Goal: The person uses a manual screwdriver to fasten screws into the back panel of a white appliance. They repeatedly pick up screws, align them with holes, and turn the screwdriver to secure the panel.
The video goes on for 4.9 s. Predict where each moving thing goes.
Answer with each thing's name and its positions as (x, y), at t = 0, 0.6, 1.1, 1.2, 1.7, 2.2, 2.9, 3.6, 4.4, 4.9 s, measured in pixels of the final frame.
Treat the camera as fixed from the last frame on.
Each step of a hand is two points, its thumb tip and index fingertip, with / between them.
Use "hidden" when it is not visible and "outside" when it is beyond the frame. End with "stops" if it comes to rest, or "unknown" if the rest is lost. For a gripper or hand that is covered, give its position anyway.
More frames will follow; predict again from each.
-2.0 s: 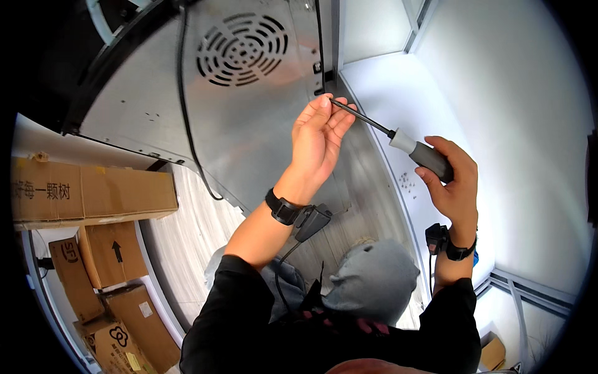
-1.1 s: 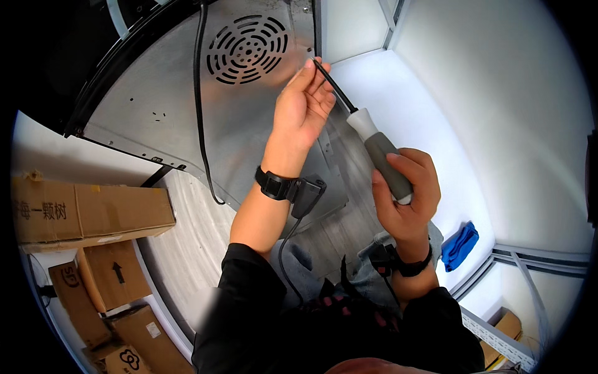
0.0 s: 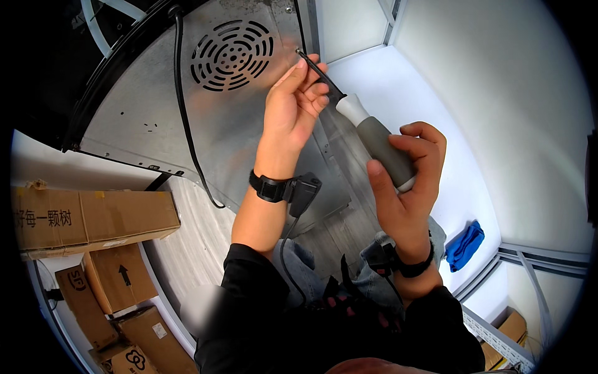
gray-handled screwdriver: (351, 108) (344, 111) (346, 112) (348, 111) (346, 111) (351, 105) (340, 110) (427, 124) (422, 175) (409, 181)
left hand: (297, 62)/(314, 59) (314, 73)/(332, 82) (319, 74)/(334, 86) (320, 74)/(335, 85) (317, 69)/(332, 77) (320, 68)/(334, 72) (312, 72)/(323, 77) (400, 101)/(404, 102) (384, 170)/(384, 164) (371, 152)/(376, 154)
right hand: (376, 161)/(396, 137) (361, 175)/(403, 136) (360, 176)/(388, 135) (366, 172)/(393, 136) (363, 170)/(391, 137) (368, 166)/(406, 130) (357, 180)/(363, 139) (444, 151)/(443, 135) (431, 188)/(429, 182) (422, 193)/(420, 184)

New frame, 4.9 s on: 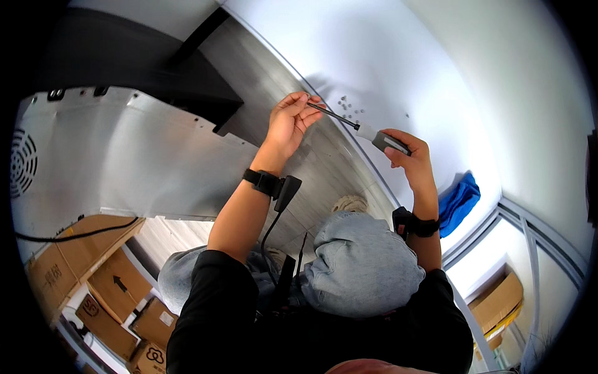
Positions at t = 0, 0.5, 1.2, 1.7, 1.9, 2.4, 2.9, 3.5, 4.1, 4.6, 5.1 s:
gray-handled screwdriver: (365, 131) (334, 123) (144, 115) (159, 146) (156, 140) (155, 138) (158, 140) (156, 137) (156, 138) (155, 135) (147, 139)
small silver screw: (306, 102) (260, 107) (158, 59) (155, 47) (151, 46) (150, 50) (93, 85) (95, 84) (95, 85) (99, 79) (91, 88)
left hand: (302, 95)/(309, 96) (247, 107)/(254, 107) (119, 84)/(121, 80) (119, 76)/(132, 65) (117, 73)/(129, 64) (119, 73)/(130, 66) (124, 87)/(141, 76) (122, 84)/(137, 84) (123, 80)/(135, 80) (119, 81)/(132, 76) (118, 81)/(136, 73)
right hand: (386, 149)/(383, 133) (362, 141)/(355, 122) (264, 191)/(217, 104) (214, 210)/(206, 177) (207, 204)/(205, 171) (205, 200)/(203, 165) (189, 212)/(189, 184) (202, 212)/(200, 169) (198, 209)/(206, 168) (190, 204)/(203, 161) (181, 211)/(185, 177)

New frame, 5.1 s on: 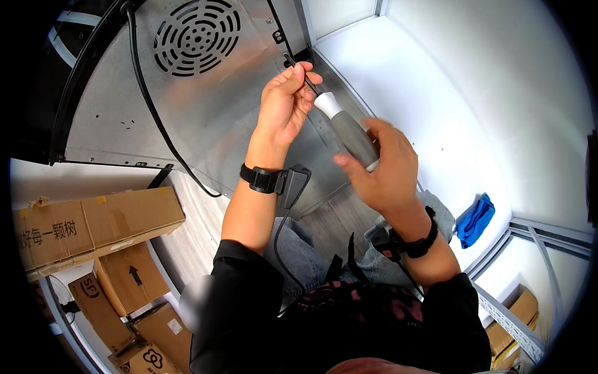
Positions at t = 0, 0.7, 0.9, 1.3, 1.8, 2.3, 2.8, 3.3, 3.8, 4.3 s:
gray-handled screwdriver: (327, 104) (328, 101) (327, 100) (325, 108) (329, 103) (323, 103) (372, 108) (447, 104) (447, 142) (406, 128)
left hand: (298, 63)/(311, 65) (295, 63)/(307, 65) (293, 62)/(305, 63) (297, 67)/(306, 67) (299, 66)/(309, 64) (297, 66)/(305, 65) (335, 70)/(341, 80) (388, 137)/(389, 130) (386, 138)/(386, 134) (342, 120)/(349, 120)
right hand: (347, 149)/(369, 123) (340, 152)/(366, 131) (350, 149)/(366, 143) (344, 155)/(356, 134) (341, 153)/(360, 138) (360, 134)/(351, 171) (390, 140)/(395, 116) (459, 128)/(458, 115) (451, 160)/(452, 149) (423, 145)/(417, 128)

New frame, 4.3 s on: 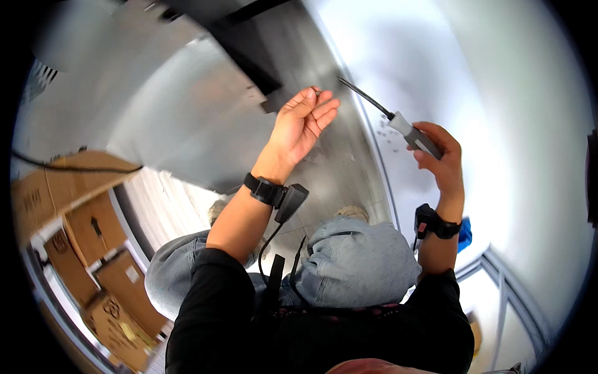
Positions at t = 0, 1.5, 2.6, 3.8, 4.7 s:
gray-handled screwdriver: (399, 122) (91, 214) (86, 211) stops
small silver screw: (316, 91) (72, 140) (72, 126) (43, 170) (49, 160)
left hand: (309, 90)/(319, 92) (73, 146)/(78, 142) (73, 132)/(76, 125) (71, 147)/(80, 151) (68, 155)/(74, 160)
right hand: (415, 155)/(415, 128) (124, 257)/(101, 246) (113, 248)/(97, 248) (98, 258)/(89, 251) (107, 254)/(99, 239)

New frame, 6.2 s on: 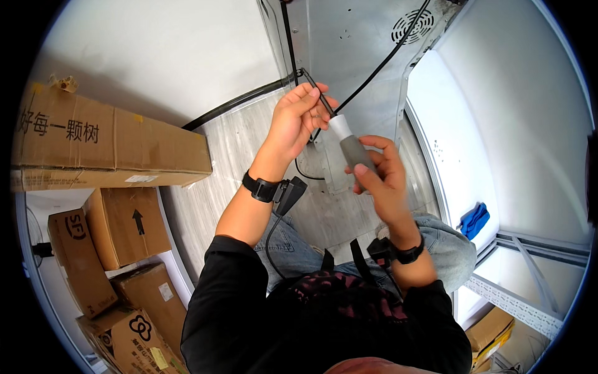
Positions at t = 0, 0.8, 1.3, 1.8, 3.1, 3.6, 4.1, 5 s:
gray-handled screwdriver: (339, 126) (461, 144) (451, 154) (444, 151) (383, 129) (346, 146) (334, 136) (329, 135)
small silver screw: (303, 69) hidden hidden hidden (295, 30) hidden hidden hidden
small silver screw: hidden hidden hidden (412, 127) (314, 116) (308, 100) (304, 84) (311, 90)
left hand: (314, 88)/(327, 90) (434, 134)/(432, 131) (423, 145)/(424, 140) (410, 127)/(412, 128) (308, 117)/(316, 117) (301, 100)/(311, 99) (299, 86)/(308, 85) (306, 95)/(319, 98)
right hand: (357, 166)/(362, 142) (469, 157)/(468, 150) (456, 166)/(457, 160) (450, 162)/(450, 152) (411, 143)/(409, 121) (355, 176)/(365, 157) (340, 169)/(352, 155) (334, 165)/(348, 153)

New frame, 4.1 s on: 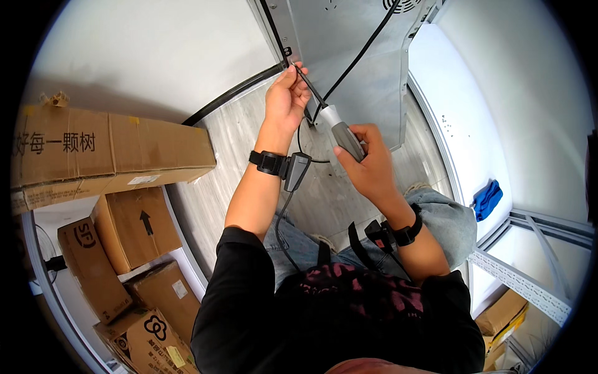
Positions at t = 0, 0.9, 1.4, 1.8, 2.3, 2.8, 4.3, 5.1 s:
gray-handled screwdriver: (330, 114) (324, 114) (321, 113) (321, 111) (318, 114) (320, 112) (319, 112) (373, 125)
left hand: (290, 67)/(299, 65) (298, 75)/(311, 77) (299, 74)/(309, 79) (302, 74)/(311, 80) (301, 75)/(311, 82) (301, 74)/(311, 77) (296, 72)/(305, 76) (335, 90)/(341, 89)
right hand: (339, 149)/(351, 133) (332, 145)/(346, 132) (330, 155)/(348, 131) (330, 153)/(351, 132) (332, 149)/(345, 137) (330, 144)/(341, 146) (325, 148)/(338, 147) (396, 158)/(392, 146)

